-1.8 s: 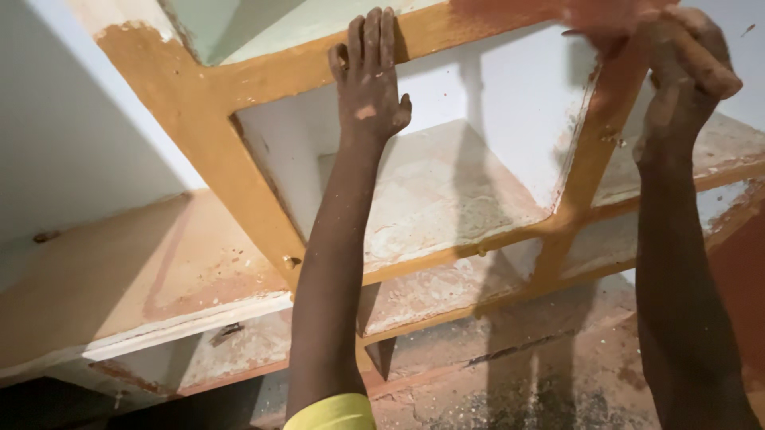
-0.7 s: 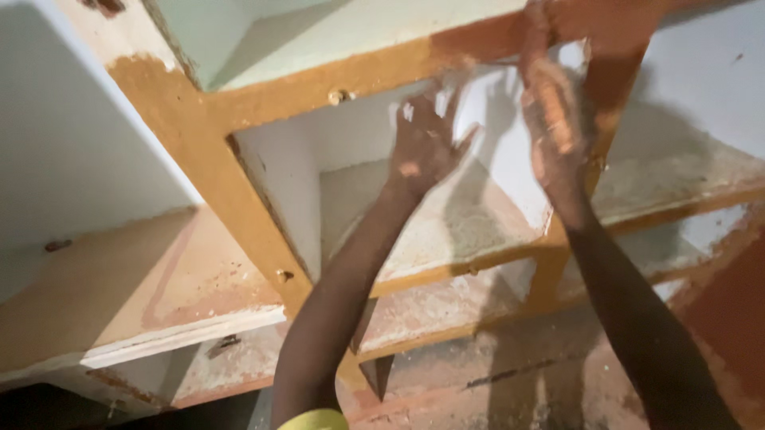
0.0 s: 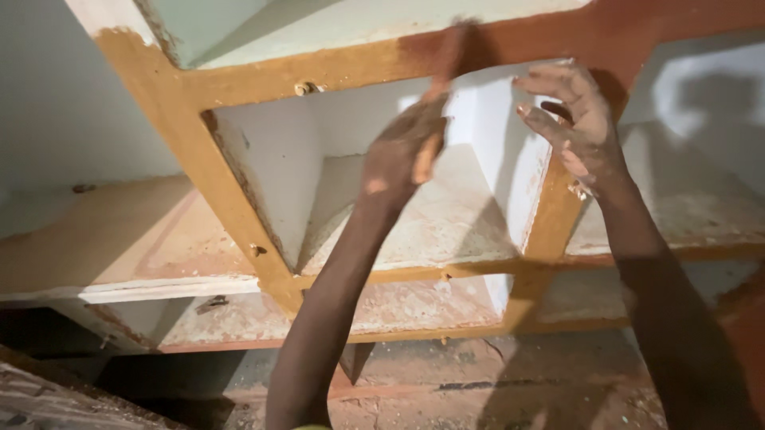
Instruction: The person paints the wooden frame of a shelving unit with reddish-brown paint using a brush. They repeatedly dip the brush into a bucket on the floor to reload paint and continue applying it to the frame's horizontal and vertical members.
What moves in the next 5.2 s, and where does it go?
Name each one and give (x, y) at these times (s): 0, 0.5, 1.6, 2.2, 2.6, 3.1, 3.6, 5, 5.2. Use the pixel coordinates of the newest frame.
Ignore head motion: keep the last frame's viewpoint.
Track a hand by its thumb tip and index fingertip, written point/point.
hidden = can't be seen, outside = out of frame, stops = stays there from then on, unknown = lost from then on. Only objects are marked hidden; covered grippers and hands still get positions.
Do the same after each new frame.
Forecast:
paintbrush with orange handle: (440, 96) (416, 108) (480, 99) (487, 107) (419, 117) (514, 105) (513, 104) (442, 106) (512, 103)
left hand: (429, 139)/(438, 98) (431, 136)/(418, 107) (484, 131)/(485, 85) (500, 140)/(494, 100) (438, 138)/(426, 104) (512, 128)/(520, 96) (518, 129)/(515, 86) (456, 136)/(443, 103) (514, 122)/(519, 93)
right hand: (522, 117)/(535, 78) (490, 98)/(515, 32) (505, 79)/(531, 11) (548, 68)/(558, 34) (541, 73)/(554, 30) (543, 69)/(553, 31) (548, 68)/(553, 27) (544, 68)/(563, 29) (556, 70)/(565, 28)

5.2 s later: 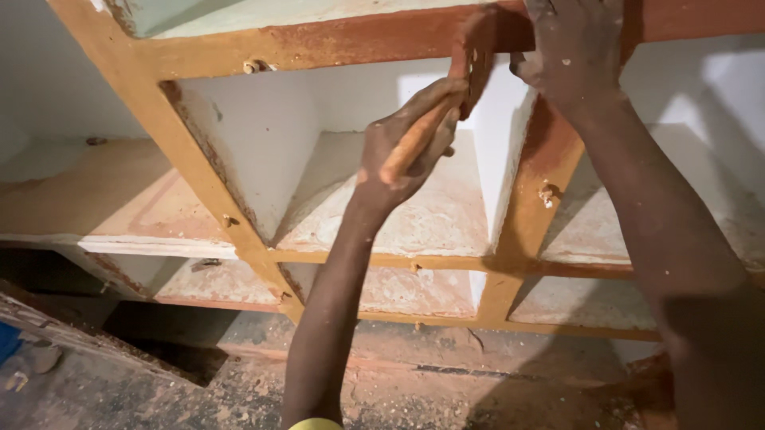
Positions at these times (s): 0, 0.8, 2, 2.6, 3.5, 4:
paintbrush with orange handle: (445, 98) (392, 90) (300, 100) (367, 104) (386, 103) (500, 92)
left hand: (446, 120)/(452, 88) (400, 115)/(398, 78) (302, 71)/(263, 19) (276, 64)/(263, 25) (295, 78)/(273, 18) (377, 76)/(339, 7)

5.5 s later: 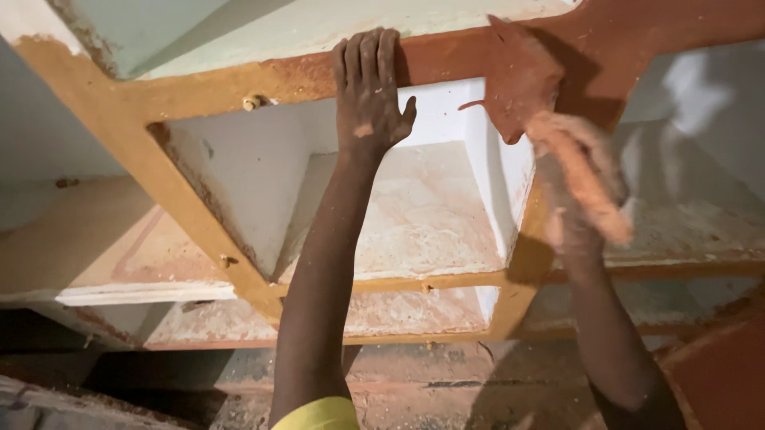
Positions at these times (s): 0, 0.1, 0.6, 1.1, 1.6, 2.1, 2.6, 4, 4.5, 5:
paintbrush with orange handle: (547, 129) (555, 127) (571, 94) (317, 114) (391, 77) (284, 119) (323, 150) (684, 151) (625, 183) (594, 222)
left hand: (411, 96)/(388, 29) (409, 99)/(389, 31) (301, 118)/(250, 52) (258, 123)/(214, 58) (253, 124)/(202, 52) (254, 125)/(208, 54) (258, 126)/(219, 57) (456, 108)/(445, 37) (524, 162)/(532, 144) (512, 210)/(495, 177)
right hand: (543, 159)/(553, 129) (560, 151)/(570, 120) (542, 114)/(553, 95) (333, 163)/(331, 106) (377, 118)/(382, 105) (299, 138)/(284, 132) (332, 199)/(351, 156) (668, 162)/(686, 140) (622, 206)/(626, 186) (586, 258)/(583, 228)

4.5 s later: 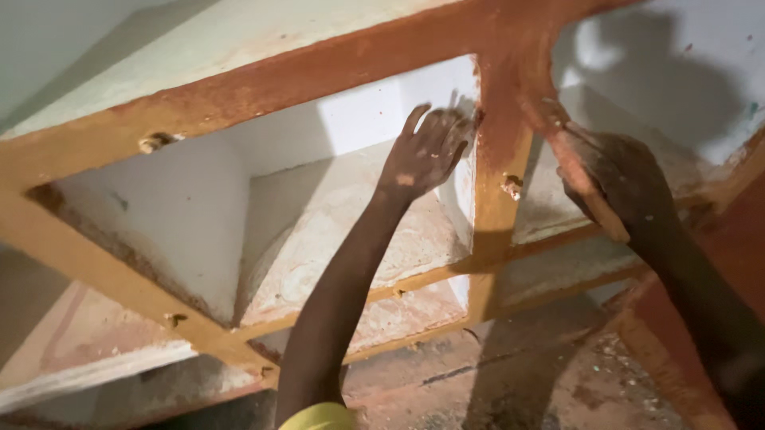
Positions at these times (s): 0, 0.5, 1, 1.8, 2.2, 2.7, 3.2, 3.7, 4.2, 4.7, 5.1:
paintbrush with orange handle: (562, 143) (542, 193) (544, 234) (547, 199) outside (324, 74) (370, 93) (372, 37) (283, 88) (231, 101) (370, 62)
left hand: (458, 145)/(461, 124) (459, 199)/(435, 168) (429, 187)/(430, 172) (422, 111)/(415, 88) (201, 64)/(144, 4) (215, 103)/(116, 8) (147, 63)/(119, 22) (131, 54)/(113, 25) (145, 57)/(132, 32) (130, 57)/(119, 31) (125, 54)/(113, 30)
right hand: (564, 169)/(564, 146) (543, 233)/(533, 202) (544, 247)/(528, 228) (581, 220)/(563, 172) (563, 81)/(586, 19) (342, 95)/(348, 70) (368, 74)/(366, 64) (366, 47)/(357, 39) (322, 78)/(319, 76) (250, 121)/(255, 117) (354, 84)/(363, 65)

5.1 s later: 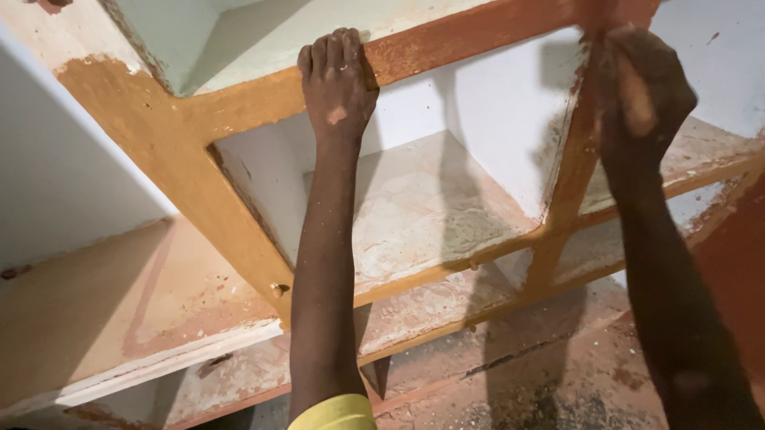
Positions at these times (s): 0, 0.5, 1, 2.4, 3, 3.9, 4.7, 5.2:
paintbrush with orange handle: (622, 54) (562, 64) (548, 52) (536, 69) (596, 46) (458, 95) (412, 92) (355, 128)
left hand: (354, 53)/(350, 35) (355, 55)/(351, 39) (378, 73)/(364, 26) (382, 96)/(368, 33) (429, 85)/(398, 17) (467, 135)/(472, 87) (423, 121)/(419, 74) (378, 155)/(370, 108)
right hand: (603, 68)/(612, 56) (570, 88)/(575, 66) (565, 62)/(562, 48) (544, 100)/(547, 73) (597, 66)/(608, 37) (554, 52)/outside (521, 44)/outside (479, 57)/(496, 12)

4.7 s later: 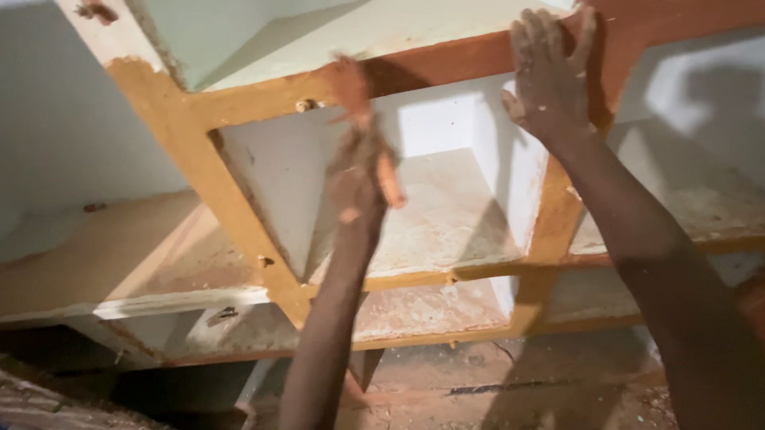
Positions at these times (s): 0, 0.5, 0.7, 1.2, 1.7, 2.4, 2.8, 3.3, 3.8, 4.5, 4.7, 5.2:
paintbrush with orange handle: (368, 129) (316, 152) (383, 142) (329, 159) (316, 145) (312, 154) (398, 133) (359, 151) (319, 159) (317, 161) (386, 146) (336, 158)
left hand: (378, 153)/(374, 115) (336, 176)/(327, 137) (391, 172)/(384, 135) (345, 174)/(333, 141) (338, 163)/(329, 132) (335, 168)/(322, 141) (401, 152)/(397, 126) (380, 172)/(370, 147) (340, 168)/(327, 147) (344, 176)/(328, 150) (398, 160)/(386, 136) (362, 172)/(348, 147)
right hand: (502, 95)/(523, 29) (461, 102)/(474, 65) (462, 99)/(475, 63) (459, 98)/(477, 63) (458, 99)/(476, 62) (459, 99)/(474, 60) (461, 94)/(475, 59) (464, 99)/(477, 57) (462, 101)/(479, 56) (455, 98)/(475, 55) stops

